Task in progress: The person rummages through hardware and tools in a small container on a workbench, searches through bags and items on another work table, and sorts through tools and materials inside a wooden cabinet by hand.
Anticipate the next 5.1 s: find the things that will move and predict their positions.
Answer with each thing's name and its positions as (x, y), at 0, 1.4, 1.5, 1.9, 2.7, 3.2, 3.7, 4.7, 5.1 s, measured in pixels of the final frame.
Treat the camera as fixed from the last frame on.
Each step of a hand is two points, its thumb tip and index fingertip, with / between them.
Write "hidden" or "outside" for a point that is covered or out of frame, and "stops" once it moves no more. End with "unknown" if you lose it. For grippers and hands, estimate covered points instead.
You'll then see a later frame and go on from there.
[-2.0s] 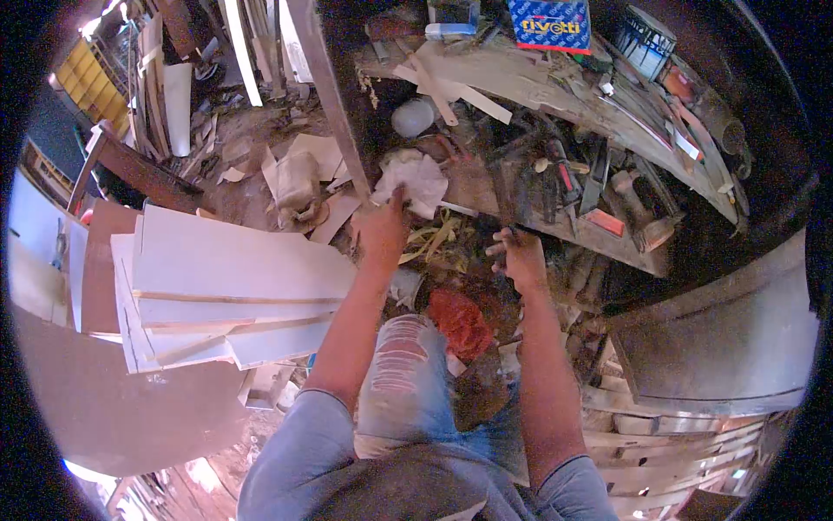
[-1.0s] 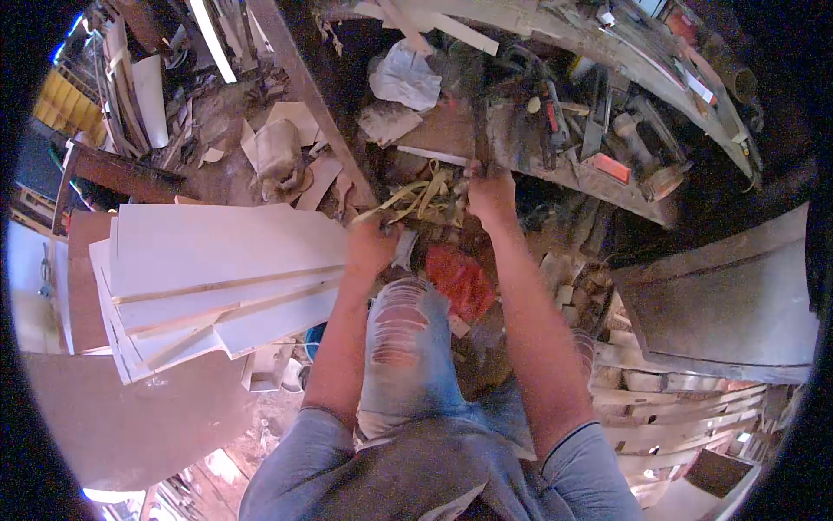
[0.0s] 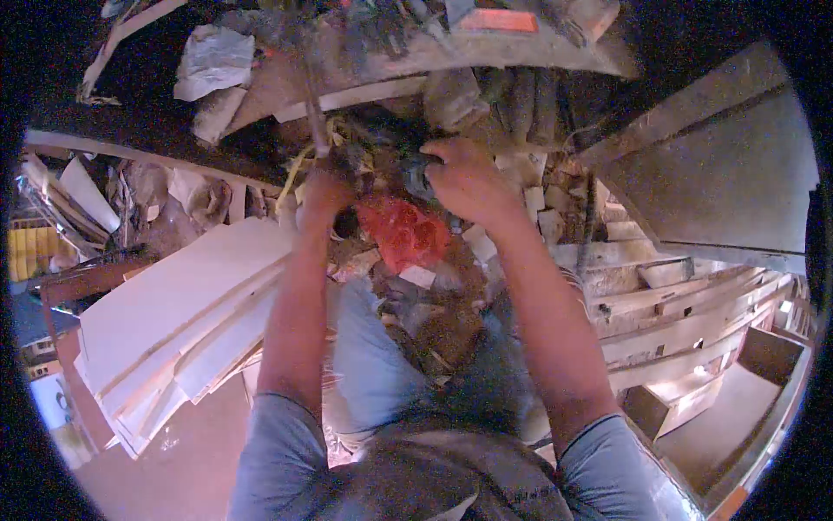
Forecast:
black plastic bag: (410, 163) (449, 234) (448, 234) (407, 207) (356, 101) stops
small dark metal tool: hidden hidden hidden hidden hidden hidden (422, 157) (409, 219) (420, 200)
left hand: (354, 171)/(341, 163) (323, 117)/(316, 102) (329, 124)/(324, 107) (415, 223)/(414, 185) (433, 197)/(417, 182) (445, 212)/(435, 201) (444, 163)/(431, 145) (413, 207)/(423, 203) (428, 208)/(437, 197)
right hand: (427, 170)/(421, 154) (432, 276)/(429, 275) (430, 267)/(427, 268) (445, 194)/(425, 174) (514, 153)/(518, 141) (514, 164)/(517, 157) (469, 194)/(483, 174) unknown

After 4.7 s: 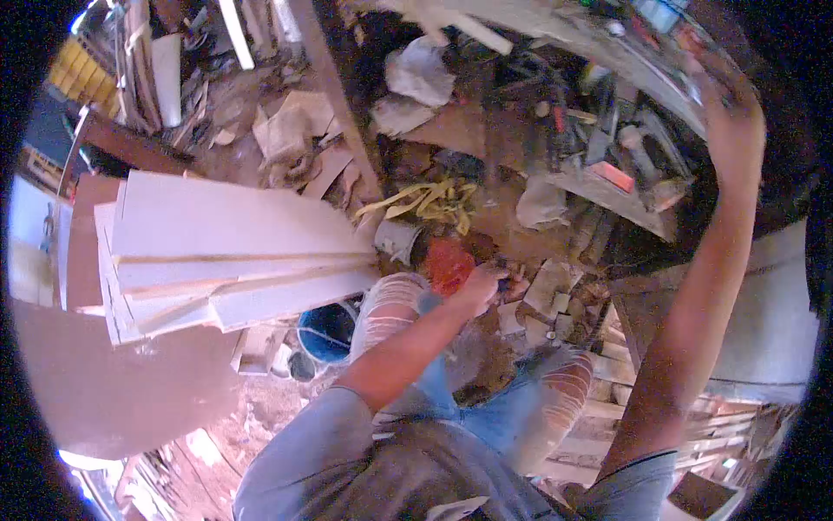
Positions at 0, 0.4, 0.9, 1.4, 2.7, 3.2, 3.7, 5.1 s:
small dark metal tool: (501, 276) (510, 267) (529, 270) (511, 249) (534, 287) (534, 303) (533, 291) hidden
left hand: (509, 270)/(515, 270) (516, 275)/(522, 270) (532, 271)/(534, 260) (514, 252)/(512, 233) (527, 283)/(537, 274) (535, 310)/(534, 293) (538, 309)/(539, 284) unknown
right hand: (692, 66)/(706, 58) (530, 272)/(542, 261) (512, 249)/(513, 244) (497, 235)/(497, 232) (551, 280)/(541, 275) (536, 290)/(529, 306) (542, 293)/(533, 303) unknown

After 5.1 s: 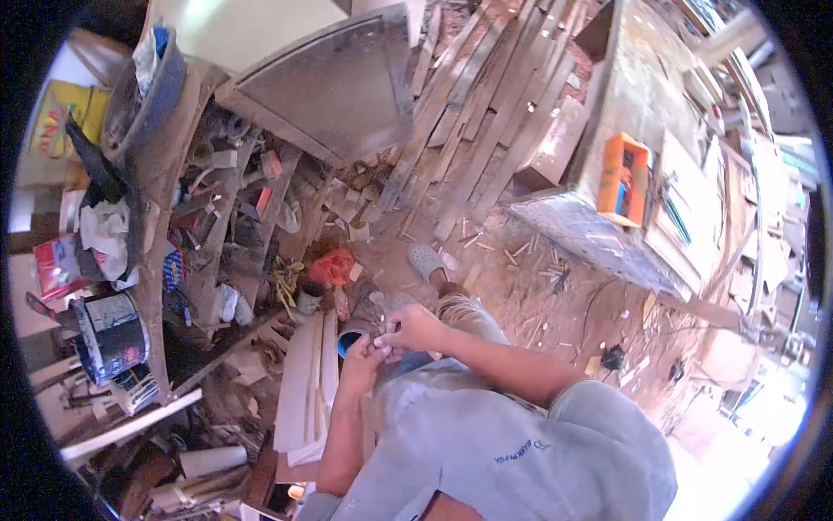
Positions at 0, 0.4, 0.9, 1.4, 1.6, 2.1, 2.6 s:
small dark metal tool: (385, 328) (421, 388) (531, 413) (646, 392) (668, 402) (684, 388) (692, 358)
left hand: (387, 349)/(389, 337) (429, 399)/(433, 387) (526, 420)/(525, 420) (636, 394)/(631, 392) (665, 402)/(660, 401) (679, 391)/(674, 392) (689, 364)/(683, 364)
right hand: (381, 338)/(397, 335) (442, 391)/(442, 382) (541, 412)/(537, 401) (656, 399)/(655, 389) (676, 404)/(676, 396) (689, 392)/(689, 385) (698, 355)/(694, 350)

